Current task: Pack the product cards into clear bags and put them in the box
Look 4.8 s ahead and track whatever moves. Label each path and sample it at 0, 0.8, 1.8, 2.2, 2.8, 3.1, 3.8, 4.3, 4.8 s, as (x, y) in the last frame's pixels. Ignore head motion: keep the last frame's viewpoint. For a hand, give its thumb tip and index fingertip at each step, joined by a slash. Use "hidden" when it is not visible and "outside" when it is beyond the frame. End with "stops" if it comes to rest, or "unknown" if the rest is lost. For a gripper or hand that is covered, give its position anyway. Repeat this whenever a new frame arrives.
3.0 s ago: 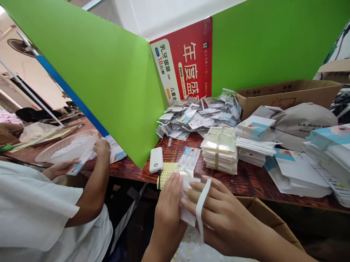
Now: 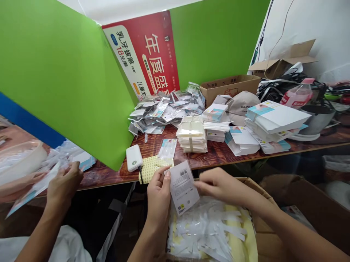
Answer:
product card in clear bag: (183, 187) (194, 203) (180, 99) stops
large open cardboard box with paper strips: (211, 227) (211, 227) (211, 227) (211, 227) (218, 235) (223, 220) (209, 208) (202, 195) (204, 193)
left hand: (172, 171)/(171, 168) (176, 178)/(177, 179) (170, 171)/(177, 164) (177, 176)/(179, 175) (177, 180)/(175, 177) (177, 182)/(174, 174) (126, 231)/(130, 213) (138, 187)/(138, 176) (161, 151)/(165, 149)
right hand: (195, 186)/(206, 193) (204, 170)/(198, 173) (226, 157)/(199, 159) (201, 177)/(185, 188) (198, 184)/(201, 179) (200, 181)/(203, 178) (187, 176)/(188, 172) (197, 179)/(200, 182) (206, 182)/(207, 187)

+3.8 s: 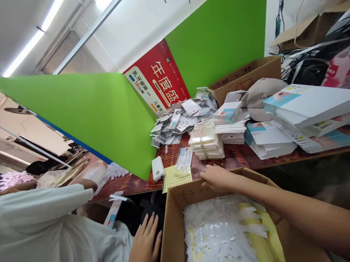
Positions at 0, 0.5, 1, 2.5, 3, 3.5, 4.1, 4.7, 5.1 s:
product card in clear bag: (184, 159) (184, 159) (184, 155) (196, 228) (221, 205) (212, 231) (202, 235) (180, 202) (205, 199)
white adhesive backing strip: hidden hidden (183, 162) (199, 259) (247, 252) outside outside (181, 162) (191, 168)
large open cardboard box with paper strips: (227, 222) (221, 210) (226, 211) (209, 226) stops
left hand: (157, 235)/(159, 218) (161, 195)/(160, 185) (176, 161)/(180, 159) (159, 261)/(163, 220) (191, 219)/(194, 189) (177, 226)/(187, 205) (175, 220)/(187, 203) (171, 188)/(174, 171) (195, 183)/(206, 174)
right hand: (204, 185)/(205, 180) (213, 189)/(216, 192) (222, 192)/(226, 198) (182, 243)/(183, 208) unknown

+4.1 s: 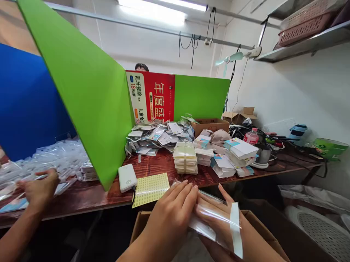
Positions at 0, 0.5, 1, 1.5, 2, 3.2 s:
product card in clear bag: (205, 217) (186, 188) (199, 191) (191, 199) (181, 189) (188, 192)
white adhesive backing strip: (236, 228) (193, 159) (192, 168) (241, 164) hidden hidden
left hand: (185, 206)/(199, 189) (180, 180)/(185, 166) (194, 180)/(200, 175) (178, 181)/(177, 171) (173, 168)/(171, 169) (179, 171)/(178, 169)
right hand: (202, 229)/(189, 210) (192, 173)/(184, 169) (201, 169)/(194, 166) (241, 160)/(235, 160) unknown

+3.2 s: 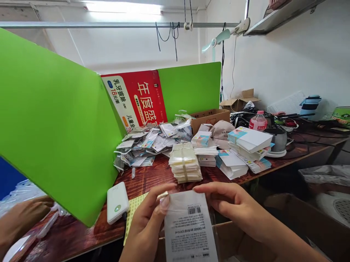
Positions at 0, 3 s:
left hand: (170, 196)/(172, 189) (165, 207)/(171, 183)
right hand: (209, 203)/(195, 190) (198, 220)/(173, 216)

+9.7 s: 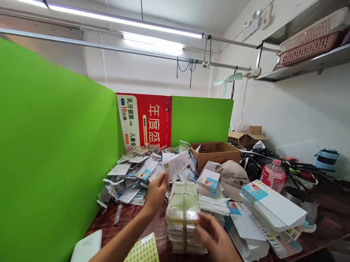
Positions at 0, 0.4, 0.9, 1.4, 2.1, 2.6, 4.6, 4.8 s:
product card in clear bag: (176, 164) (192, 231) outside outside outside outside hidden hidden
white adhesive backing strip: hidden hidden outside (206, 226) (218, 201) hidden hidden hidden
left hand: (173, 174)/(174, 174) (185, 245)/(175, 203) outside/(196, 238) outside/(204, 234) outside/(192, 244) (164, 239)/(170, 228) (145, 236)/(146, 217) (145, 233)/(146, 216)

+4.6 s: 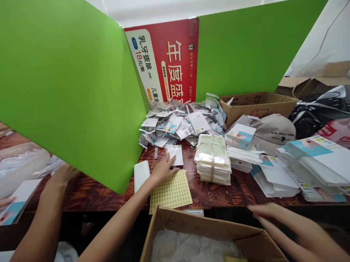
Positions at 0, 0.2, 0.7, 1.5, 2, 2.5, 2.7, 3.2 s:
product card in clear bag: (174, 155) (175, 154) (174, 154) (159, 142) (149, 161) (178, 185) (176, 229) (186, 204)
small clear plastic tube: (194, 212) (194, 212) (194, 212) (183, 210) (181, 168) hidden hidden hidden
left hand: (177, 167)/(176, 157) (177, 166)/(176, 156) (176, 165)/(175, 155) (154, 141)/(160, 140) (130, 163)/(139, 161) (170, 210)/(161, 166) (173, 207)/(184, 181) (173, 190)/(181, 174)
right hand: (256, 215)/(249, 206) (211, 208)/(205, 204) (197, 205)/(188, 205) (194, 211)/(184, 210) (186, 182)/(179, 172) (199, 173)/(186, 172) (191, 193)/(194, 213) (201, 255)/(184, 239)

